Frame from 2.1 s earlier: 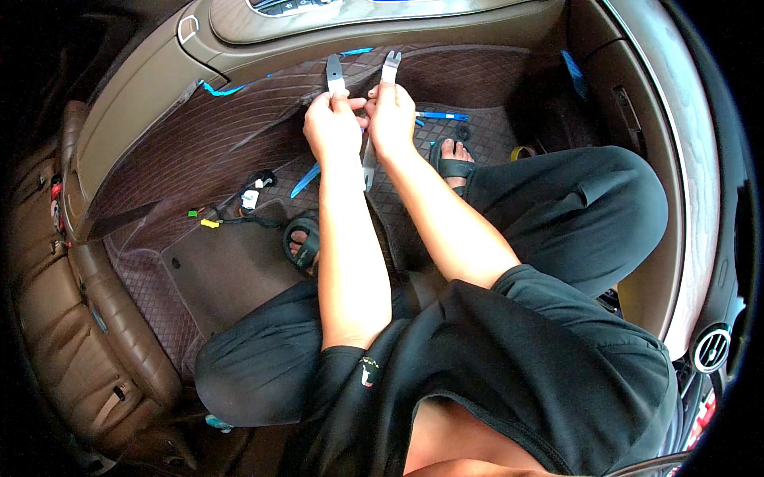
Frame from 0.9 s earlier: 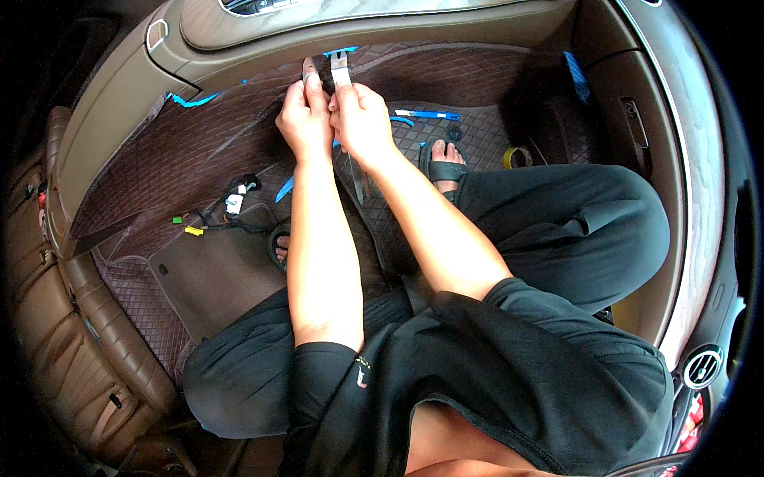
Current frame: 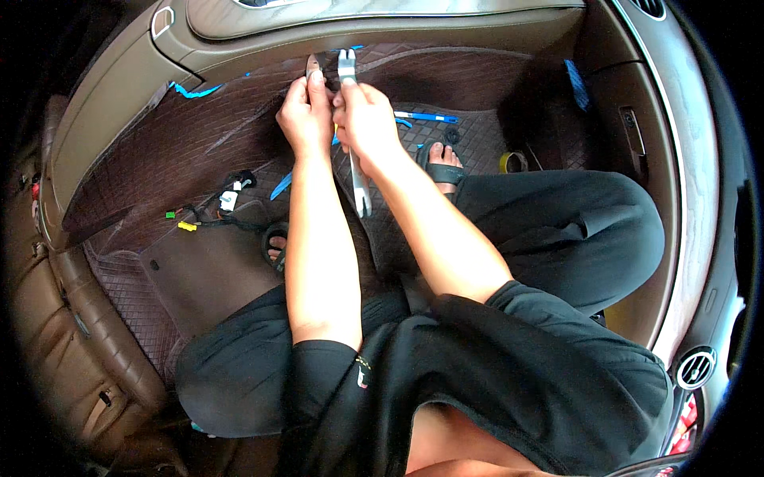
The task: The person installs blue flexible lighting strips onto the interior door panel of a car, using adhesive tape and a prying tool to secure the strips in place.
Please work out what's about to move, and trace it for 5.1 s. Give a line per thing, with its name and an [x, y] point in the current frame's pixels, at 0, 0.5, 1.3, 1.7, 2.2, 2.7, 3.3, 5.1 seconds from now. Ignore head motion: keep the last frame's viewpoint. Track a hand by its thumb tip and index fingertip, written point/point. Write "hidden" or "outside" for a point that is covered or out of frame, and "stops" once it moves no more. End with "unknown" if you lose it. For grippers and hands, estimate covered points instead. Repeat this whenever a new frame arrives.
flat metal pry tool with tapered tip: [314, 81] [316, 79] [318, 76] [320, 72] [321, 74] [325, 122] [355, 155] [346, 132]
forked metal pry tool: [353, 131] [366, 126] [358, 142] [353, 134] [360, 130] [372, 159] hidden [398, 200]
left hand: [316, 75]/[321, 87] [320, 73]/[327, 90] [322, 71]/[326, 84] [324, 72]/[326, 83] [324, 73]/[326, 86] [327, 116]/[335, 122] [265, 116]/[270, 111] [301, 85]/[315, 80]
right hand: [344, 80]/[336, 102] [358, 77]/[350, 97] [342, 85]/[337, 106] [338, 76]/[332, 97] [338, 68]/[333, 88] [369, 137]/[376, 140] [349, 145]/[355, 144] [330, 113]/[324, 122]

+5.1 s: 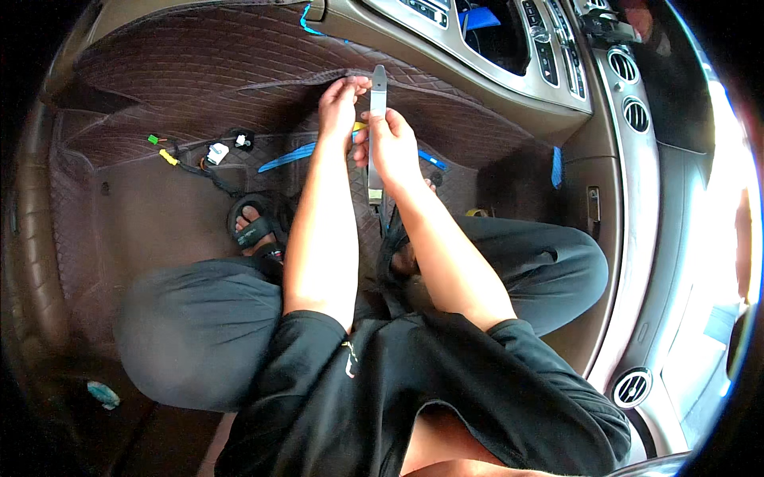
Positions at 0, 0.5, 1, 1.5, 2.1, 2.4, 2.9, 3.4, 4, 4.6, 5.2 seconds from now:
flat metal pry tool with tapered tip: [377, 134] [409, 139] [426, 126] [420, 116] [399, 117] [385, 150] [407, 129] [412, 126] [390, 129] [394, 122] [392, 112]
left hand: [352, 79]/[363, 81] [416, 99]/[421, 106] [428, 95]/[434, 109] [423, 92]/[428, 102] [412, 84]/[416, 89] [408, 83]/[415, 87] [416, 92]/[422, 95] [417, 85]/[420, 98] [410, 90]/[411, 100] [401, 79]/[407, 88] [398, 76]/[402, 89]
right hand: [374, 111]/[362, 117] [408, 126]/[398, 133] [426, 124]/[423, 136] [421, 115]/[419, 127] [401, 112]/[389, 124] [388, 139]/[375, 151] [409, 123]/[398, 134] [413, 115]/[407, 128] [393, 121]/[381, 132] [394, 114]/[386, 129] [397, 102]/[380, 118]

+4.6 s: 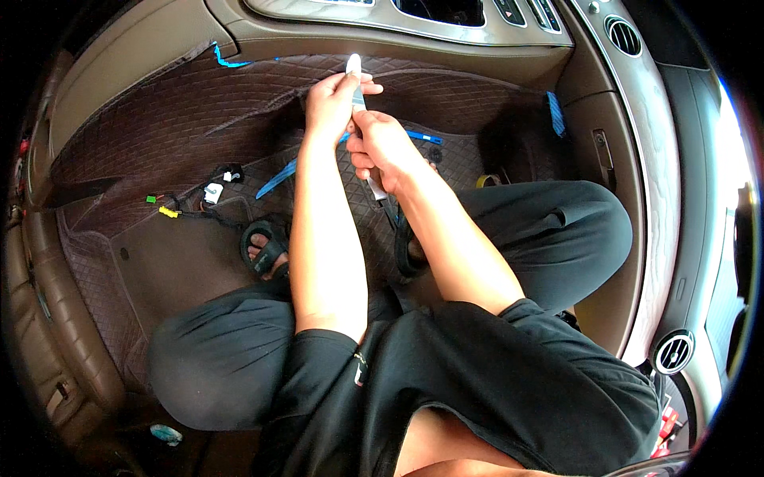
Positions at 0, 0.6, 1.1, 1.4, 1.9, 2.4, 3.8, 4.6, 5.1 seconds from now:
flat metal pry tool with tapered tip: [362, 117] [356, 107] [347, 112] [376, 140] [372, 120] [379, 115] [383, 114] [397, 119] [370, 135]
left hand: [356, 70]/[367, 77] [352, 68]/[363, 79] [347, 63]/[352, 78] [347, 62]/[348, 73] [364, 64]/[360, 73] [375, 69]/[376, 73] [380, 67]/[380, 72] [386, 59]/[374, 70] [318, 91]/[301, 99]
right hand: [356, 110]/[352, 129] [357, 96]/[344, 119] [346, 103]/[336, 122] [370, 131]/[359, 148] [371, 114]/[362, 132] [378, 107]/[369, 123] [379, 100]/[371, 118] [392, 121]/[374, 132] [367, 129]/[356, 149]

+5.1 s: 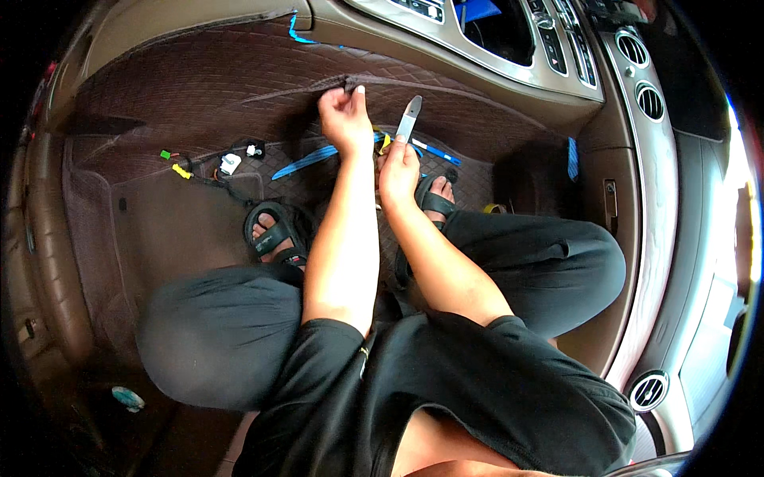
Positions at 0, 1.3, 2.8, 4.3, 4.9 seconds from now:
flat metal pry tool with tapered tip: [400, 143] [354, 91] [380, 138] [378, 115] [371, 123]
left hand: [360, 89]/[342, 93] [294, 71]/[281, 82] [377, 62]/[342, 69] [373, 66]/[368, 65] [365, 58]/[358, 63]
right hand: [398, 136]/[384, 153] [352, 93]/[351, 80] [382, 129]/[364, 143] [377, 99]/[367, 118] [370, 107]/[358, 128]

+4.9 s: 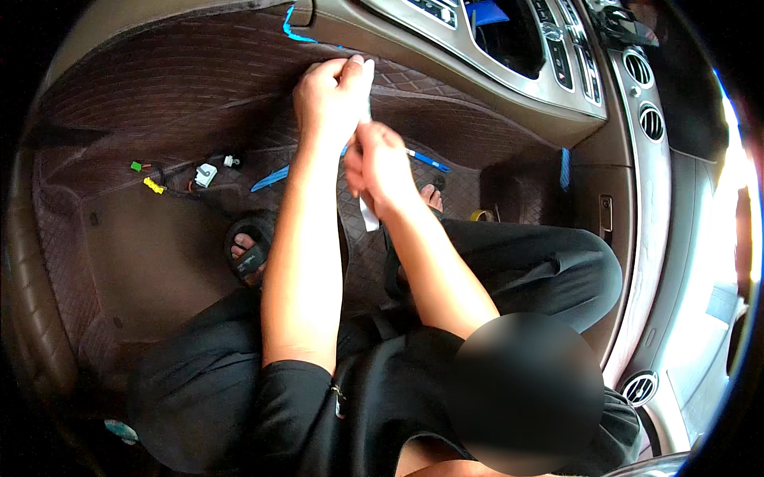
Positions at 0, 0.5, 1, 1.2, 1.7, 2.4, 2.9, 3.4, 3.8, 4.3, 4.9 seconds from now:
flat metal pry tool with tapered tip: [366, 134] [392, 133] [379, 133] [379, 132] [374, 131] [384, 135] [381, 134] [393, 144] [341, 128] [337, 124] [321, 123]
left hand: [362, 60]/[352, 66] [383, 69]/[357, 73] [368, 87]/[362, 83] [368, 86]/[360, 78] [367, 74]/[358, 71] [374, 82]/[367, 75] [375, 77]/[361, 76] [383, 72]/[355, 73] [323, 69]/[335, 78] [332, 66]/[342, 84] [324, 62]/[326, 75]
right hand: [365, 117]/[353, 140] [390, 123]/[380, 146] [380, 116]/[369, 140] [380, 113]/[369, 135] [376, 106]/[362, 130] [387, 110]/[374, 134] [384, 116]/[370, 137] [393, 128]/[378, 147] [342, 117]/[333, 137] [335, 103]/[327, 124] [325, 106]/[311, 129]

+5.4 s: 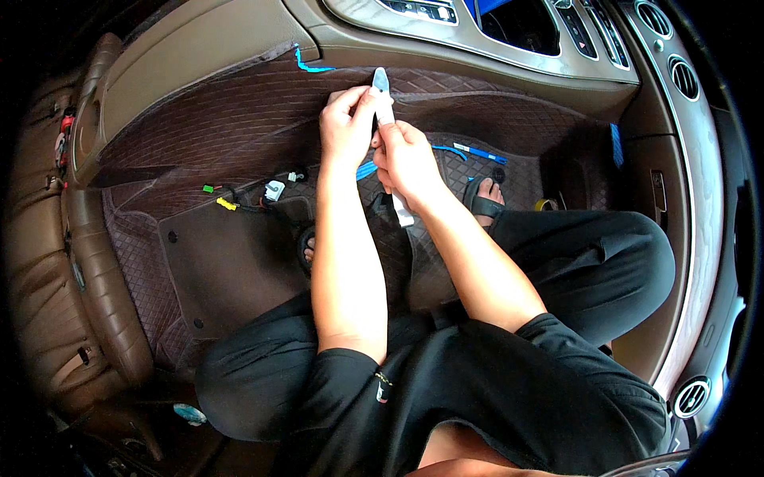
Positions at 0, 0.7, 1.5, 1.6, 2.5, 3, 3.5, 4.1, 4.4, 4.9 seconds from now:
flat metal pry tool with tapered tip: [389, 138] [380, 135] [371, 138] [371, 138] [393, 133] [395, 130] [412, 156] hidden hidden hidden
left hand: [369, 91]/[372, 89] [365, 81]/[373, 82] [356, 81]/[364, 80] [355, 81]/[364, 80] [378, 81]/[383, 84] [379, 79]/[379, 80] [306, 103]/[294, 124] [275, 97]/[255, 122] [298, 98]/[255, 107] [246, 129]/[221, 143]
right hand: [383, 120]/[375, 143] [373, 111]/[365, 134] [364, 115]/[358, 135] [363, 114]/[356, 134] [384, 108]/[376, 130] [389, 108]/[378, 132] [410, 152]/[408, 166] [394, 170]/[397, 177] [388, 175]/[394, 178] [383, 177]/[390, 180]

